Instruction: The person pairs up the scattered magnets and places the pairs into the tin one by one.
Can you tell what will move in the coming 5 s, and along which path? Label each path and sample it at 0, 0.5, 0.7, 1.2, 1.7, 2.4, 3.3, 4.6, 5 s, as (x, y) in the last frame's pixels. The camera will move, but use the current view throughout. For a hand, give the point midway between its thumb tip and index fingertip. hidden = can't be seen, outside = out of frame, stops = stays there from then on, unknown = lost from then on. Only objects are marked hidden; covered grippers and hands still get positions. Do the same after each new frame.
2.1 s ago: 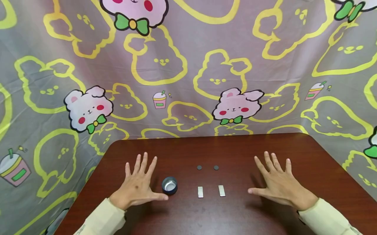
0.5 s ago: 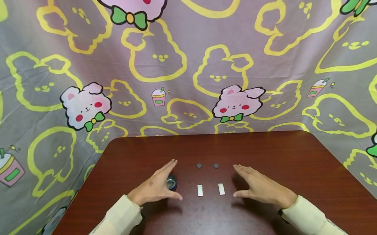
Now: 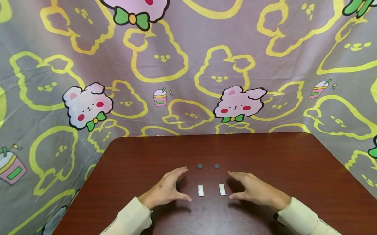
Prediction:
silver rectangular magnet: (201, 191) (201, 191) (201, 191) (201, 191) (201, 191) (202, 190) (206, 189) (210, 189) (210, 189)
left hand: (190, 185) (196, 188) (198, 189) (200, 189) (202, 191) (203, 190) (208, 189) (196, 180) (182, 178)
right hand: (229, 184) (227, 186) (225, 187) (223, 187) (222, 188) (221, 189) (215, 189) stops

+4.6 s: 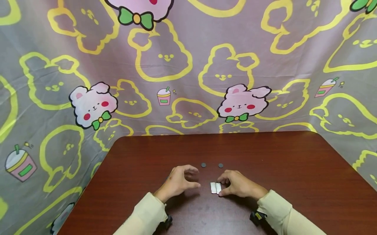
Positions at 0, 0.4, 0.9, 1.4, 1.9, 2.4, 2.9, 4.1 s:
silver rectangular magnet: (213, 188) (213, 188) (214, 188) (214, 187) (212, 186) (204, 178) (195, 175) (179, 178)
silver rectangular magnet: (219, 188) (219, 188) (219, 188) (218, 187) (218, 186) (209, 177) (201, 175) (184, 177)
left hand: (199, 179) (186, 177) (175, 176) (175, 178) (175, 181) stops
right hand: (217, 190) (217, 190) (218, 191) (218, 190) (215, 187) (207, 177) (199, 176) (182, 177)

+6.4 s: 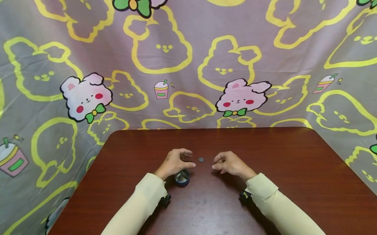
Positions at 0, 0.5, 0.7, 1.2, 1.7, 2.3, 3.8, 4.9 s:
dark grey round magnet: (201, 159) (201, 159) (201, 159) (201, 160) (202, 161) (204, 161) (207, 162) (208, 162)
left hand: (194, 160) (199, 158) (200, 158) (200, 161) (201, 161) (203, 162) (203, 162) (187, 172)
right hand: (213, 166) (219, 161) (220, 161) (219, 160) (218, 161) (214, 162) stops

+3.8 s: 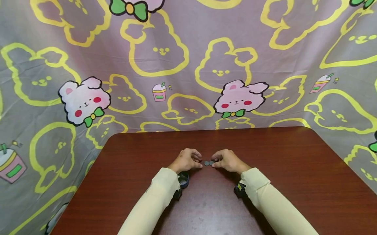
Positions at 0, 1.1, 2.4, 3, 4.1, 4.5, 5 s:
dark grey round magnet: (206, 163) (207, 163) (211, 162) (213, 163) (198, 165) (191, 168) (184, 172)
dark grey round magnet: (211, 163) (211, 163) (215, 161) (216, 162) (202, 163) (194, 168) (188, 171)
left hand: (202, 163) (186, 174) (183, 179) stops
right hand: (212, 163) (210, 164) (214, 161) (214, 163) (200, 165) (193, 169) (187, 172)

